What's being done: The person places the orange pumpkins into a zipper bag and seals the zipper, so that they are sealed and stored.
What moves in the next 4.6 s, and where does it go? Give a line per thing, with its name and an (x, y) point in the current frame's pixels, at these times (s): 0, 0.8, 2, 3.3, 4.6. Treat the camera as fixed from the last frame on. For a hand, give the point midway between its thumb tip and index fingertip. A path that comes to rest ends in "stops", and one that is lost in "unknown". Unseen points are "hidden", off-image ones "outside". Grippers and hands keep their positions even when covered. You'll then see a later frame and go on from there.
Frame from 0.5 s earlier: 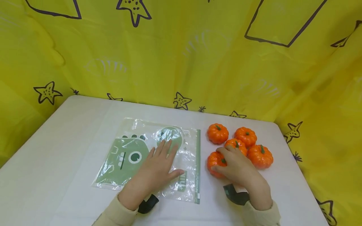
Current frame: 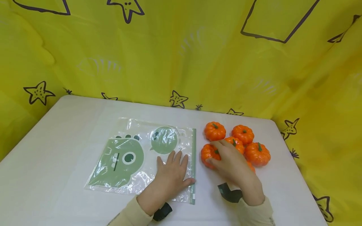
small orange pumpkin: (211, 155) (209, 153) (202, 149) (192, 145) (187, 142)
left hand: (193, 169) (190, 170) (186, 165) (187, 158) (188, 161)
right hand: (211, 152) (211, 152) (203, 150) (198, 148) (197, 151)

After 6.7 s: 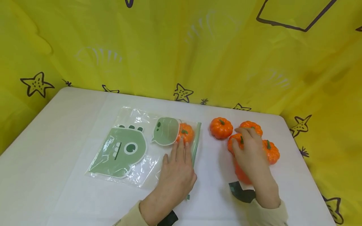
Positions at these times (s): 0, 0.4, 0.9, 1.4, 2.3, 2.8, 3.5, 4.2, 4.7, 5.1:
small orange pumpkin: (238, 144) (238, 144) (234, 144) (230, 146) (206, 144) (198, 145) (194, 146) (191, 144) (189, 141) (188, 141)
right hand: (237, 136) (241, 141) (234, 142) (227, 146) (206, 145) (203, 148) (199, 151) (200, 150) (201, 149) (201, 154)

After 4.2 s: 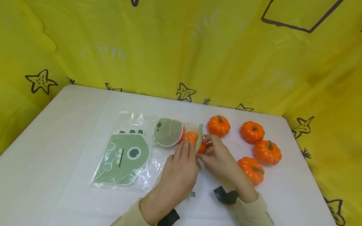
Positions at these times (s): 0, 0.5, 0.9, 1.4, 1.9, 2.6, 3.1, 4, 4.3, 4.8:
clear zipper bag with green dinosaur print: (152, 153) (153, 149) (153, 147) (153, 146) stops
small orange pumpkin: (194, 143) (193, 139) (192, 138) (189, 136) (183, 135) stops
small orange pumpkin: (250, 171) (250, 171) (250, 171) (250, 171) (250, 171) (244, 170) (229, 158) (219, 153) (214, 151) (206, 151)
right hand: (203, 149) (203, 149) (204, 154) (203, 156) (206, 151) (234, 162) (221, 148) (223, 152) (219, 151) (213, 150)

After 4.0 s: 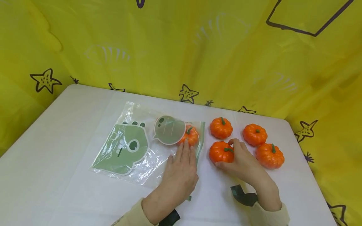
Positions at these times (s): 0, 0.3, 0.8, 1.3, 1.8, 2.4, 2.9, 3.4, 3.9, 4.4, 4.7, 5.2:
small orange pumpkin: (221, 154) (216, 152) (209, 152) (209, 147) (203, 144) (199, 143) (194, 143) (193, 141) (191, 139) (191, 139) (189, 138) (186, 138)
right hand: (225, 154) (221, 153) (215, 152) (214, 147) (212, 151) (212, 150) (207, 151) (205, 157) (207, 152) (206, 151) (206, 151) (204, 151)

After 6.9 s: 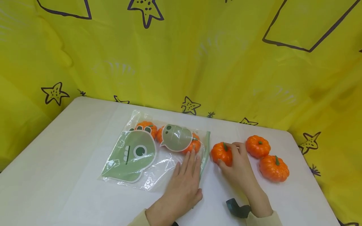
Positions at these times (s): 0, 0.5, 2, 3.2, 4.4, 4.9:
clear zipper bag with green dinosaur print: (158, 153) (158, 152) (159, 152) (158, 150) (155, 145) (156, 145)
small orange pumpkin: (222, 154) (221, 157) (219, 160) (207, 169) (202, 168) (202, 169)
left hand: (202, 173) (201, 178) (196, 188) (202, 182) (195, 172) (192, 170)
right hand: (225, 153) (223, 156) (218, 161) (212, 170) (208, 170) (209, 171)

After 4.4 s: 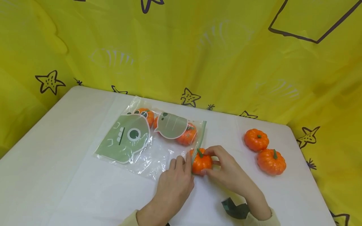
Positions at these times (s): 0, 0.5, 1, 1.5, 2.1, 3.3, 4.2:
small orange pumpkin: (201, 161) (200, 163) (200, 166) (194, 159) (192, 158) (188, 152) (186, 151)

